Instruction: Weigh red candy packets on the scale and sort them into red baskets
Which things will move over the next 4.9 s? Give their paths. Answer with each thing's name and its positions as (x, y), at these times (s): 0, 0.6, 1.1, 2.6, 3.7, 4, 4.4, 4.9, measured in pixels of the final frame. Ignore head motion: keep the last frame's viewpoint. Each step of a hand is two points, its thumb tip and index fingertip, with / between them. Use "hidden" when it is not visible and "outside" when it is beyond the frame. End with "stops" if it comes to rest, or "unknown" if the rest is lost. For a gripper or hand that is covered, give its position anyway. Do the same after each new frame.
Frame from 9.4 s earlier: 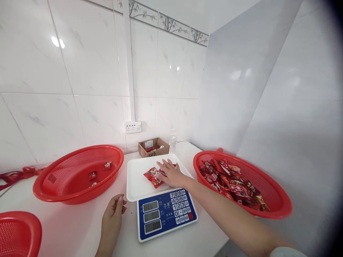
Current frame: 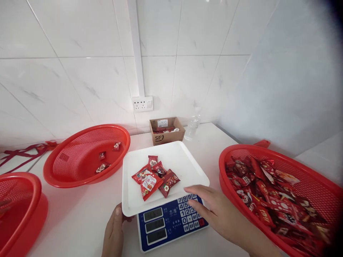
red candy packet with cartoon couple: (150, 183) (150, 183) (151, 186) (151, 186) (162, 185) (163, 183) (159, 182) (167, 161)
dark red candy packet with flower: (168, 182) (165, 189) hidden (180, 178) (184, 176) (183, 180) (186, 184) (185, 183)
small red candy packet with white emblem: (153, 161) (153, 161) (153, 161) (164, 163) (167, 164) (167, 164) (170, 164) hidden
small dark red candy packet: (160, 170) (167, 164) (173, 164) (173, 164) (173, 164) (178, 167) (179, 166) hidden
bright red patterned candy packet: (140, 175) (140, 175) (140, 175) (140, 175) (154, 174) hidden hidden hidden
left hand: (119, 206)/(131, 208) (124, 208)/(132, 218) (123, 208)/(131, 217) (124, 208)/(132, 218) (160, 198)/(162, 180) (163, 182)/(160, 169) (161, 181)/(159, 171) (165, 166)/(159, 154)
right hand: (191, 199)/(183, 190) (160, 181)/(160, 166) (151, 188)/(146, 179) (147, 214)/(141, 185) (168, 197)/(161, 180) (179, 176)/(170, 161) (173, 168)/(165, 153) (173, 156)/(174, 158)

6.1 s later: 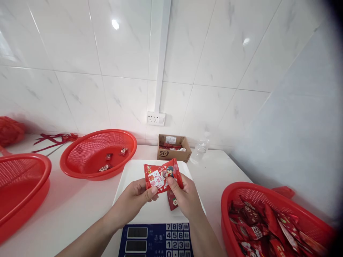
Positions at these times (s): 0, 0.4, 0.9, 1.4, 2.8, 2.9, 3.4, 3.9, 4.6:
red candy packet with cartoon couple: (163, 176) (159, 180) (158, 187) (159, 187) (156, 181) (155, 181) (155, 179) (153, 183) (151, 187)
left hand: (158, 187)/(158, 195) (156, 179)/(160, 177) (159, 187)/(163, 181) (159, 186)/(162, 181) (160, 188)/(158, 201) (159, 188)/(158, 199) (156, 183)/(159, 198) (151, 180)/(157, 186) (152, 184)/(156, 186)
right hand: (169, 176)/(167, 184) (164, 179)/(161, 184) (164, 181)/(160, 180) (164, 179)/(160, 178) (156, 183)/(157, 197) (157, 184)/(156, 195) (162, 178)/(163, 197) (158, 182)/(159, 197) (154, 182)/(150, 184)

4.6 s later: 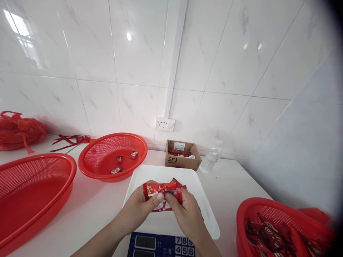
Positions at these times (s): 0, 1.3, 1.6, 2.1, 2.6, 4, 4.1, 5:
red candy packet with cartoon couple: (163, 195) (167, 193) (167, 190) (167, 190) (161, 192) (164, 183) (164, 183) (158, 182)
left hand: (164, 192)/(167, 193) (168, 200)/(170, 207) (167, 199)/(165, 221) (167, 195)/(163, 221) (158, 185)/(165, 186) (154, 181)/(157, 198) (154, 181)/(157, 198) (146, 181)/(149, 199)
right hand: (166, 190)/(161, 191) (171, 194)/(168, 207) (175, 196)/(172, 207) (167, 196)/(167, 207) (161, 203)/(164, 212) (181, 183)/(169, 204) (180, 183)/(170, 203) (166, 200)/(178, 168)

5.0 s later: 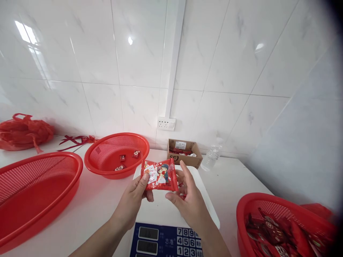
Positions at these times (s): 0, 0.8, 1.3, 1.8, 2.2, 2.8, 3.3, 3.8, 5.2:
red candy packet with cartoon couple: (159, 175) (161, 194) (166, 192) (162, 188) (163, 189) (164, 185) (162, 186) (163, 196) (164, 190)
left hand: (148, 173)/(151, 190) (159, 187)/(163, 187) (167, 197)/(172, 185) (163, 195)/(166, 180) (163, 195)/(167, 181) (161, 193)/(165, 179) (160, 192)/(162, 184) (152, 183)/(153, 171) (160, 193)/(164, 185)
right hand: (167, 190)/(178, 163) (160, 196)/(160, 193) (165, 188)/(164, 193) (160, 197)/(153, 181) (160, 196)/(156, 183) (162, 191)/(156, 179) (160, 195)/(154, 187) (175, 185)/(173, 167) (163, 191)/(158, 186)

